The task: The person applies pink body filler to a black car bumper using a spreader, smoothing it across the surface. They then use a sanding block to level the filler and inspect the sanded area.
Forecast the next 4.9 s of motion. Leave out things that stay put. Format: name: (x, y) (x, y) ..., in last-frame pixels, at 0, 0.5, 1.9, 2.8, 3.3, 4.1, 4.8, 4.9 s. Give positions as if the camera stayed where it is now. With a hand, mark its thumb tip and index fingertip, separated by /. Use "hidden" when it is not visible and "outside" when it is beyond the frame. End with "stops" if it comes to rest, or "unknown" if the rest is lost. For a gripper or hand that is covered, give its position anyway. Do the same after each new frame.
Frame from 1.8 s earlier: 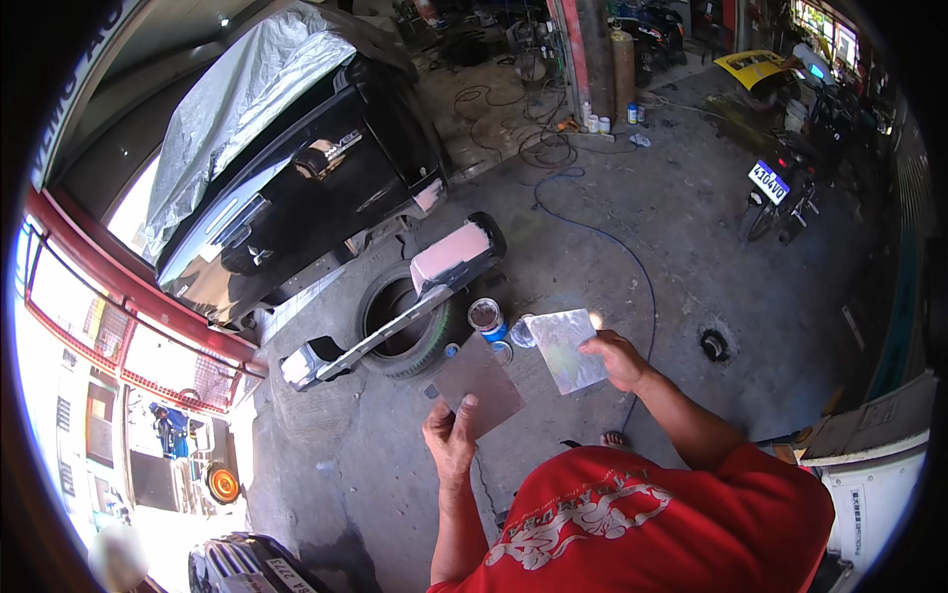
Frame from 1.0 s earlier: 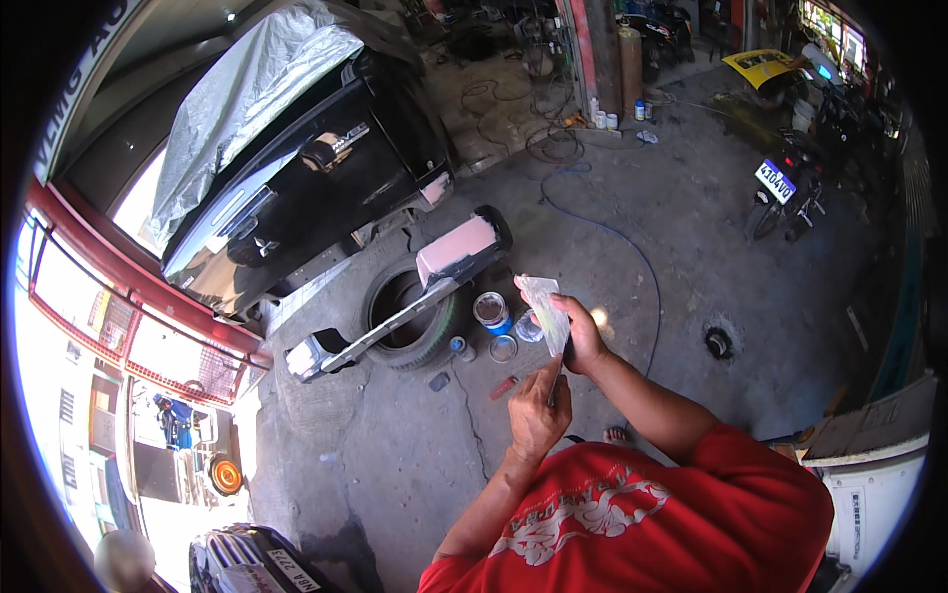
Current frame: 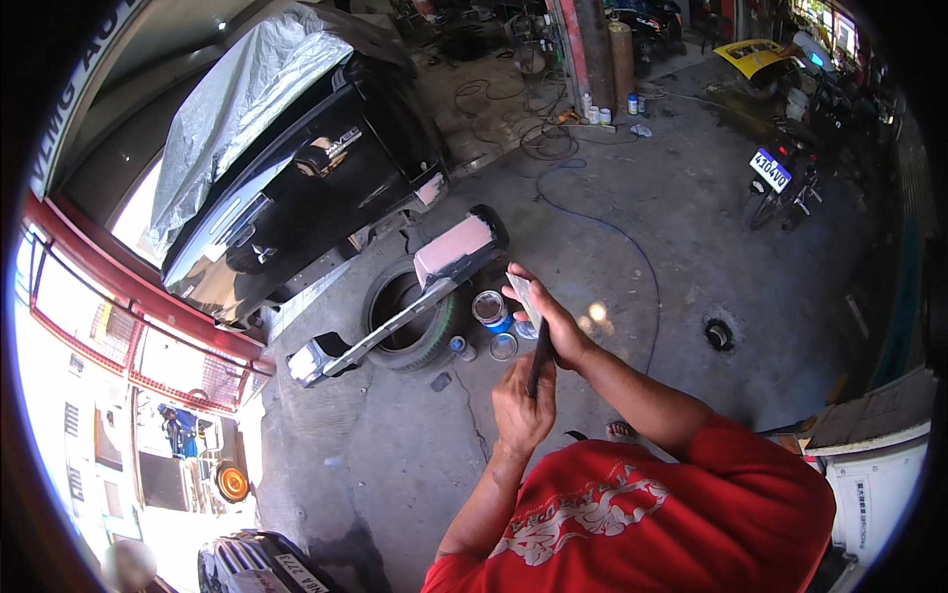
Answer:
dark metal filler spreader: (539, 357) (465, 337) (500, 336) (471, 362) (494, 397) (525, 389) (479, 317) (476, 314)
pale stained filler spreader: (524, 301) (517, 366) (523, 334) (543, 309) (543, 385) (571, 329) (587, 294) (613, 287)
left hand: (548, 365)/(543, 353) (457, 345)/(476, 340) (510, 345)/(509, 338) (474, 372)/(473, 357) (485, 409)/(486, 391) (512, 389)/(516, 389) (477, 319)/(483, 318) (474, 315)/(479, 315)
right hand: (538, 281)/(514, 266) (511, 341)/(504, 315) (514, 343)/(502, 316) (561, 312)/(557, 291) (559, 415)/(559, 409) (655, 379)/(657, 388) (589, 286)/(596, 288) (614, 278)/(619, 280)

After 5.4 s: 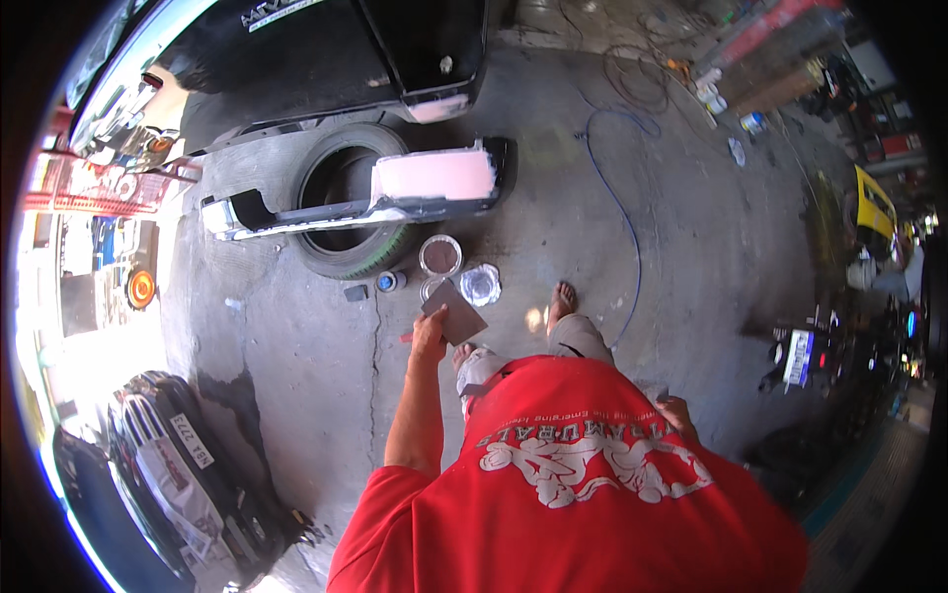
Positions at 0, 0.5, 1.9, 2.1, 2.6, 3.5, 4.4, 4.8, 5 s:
dark metal filler spreader: (455, 313) (499, 210) (582, 221) (588, 221) (587, 350) (628, 459) hidden hidden hidden
pale stained filler spreader: (621, 330) (657, 240) (648, 220) (660, 216) hidden hidden hidden hidden hidden
left hand: (446, 305)/(447, 305) (495, 209)/(485, 205) (587, 209)/(575, 208) (587, 217)/(579, 215) (556, 347)/(560, 351) (629, 434)/(610, 431) (678, 412)/(669, 410) (686, 425)/(680, 419) (683, 438)/(679, 431)
right hand: (654, 400)/(659, 396) (667, 232)/(664, 234) (652, 212)/(651, 217) (665, 207)/(667, 208) (738, 254)/(737, 258) (667, 282)/(671, 288) (664, 272)/(670, 278) (700, 280)/(704, 288) (721, 284)/(723, 295)

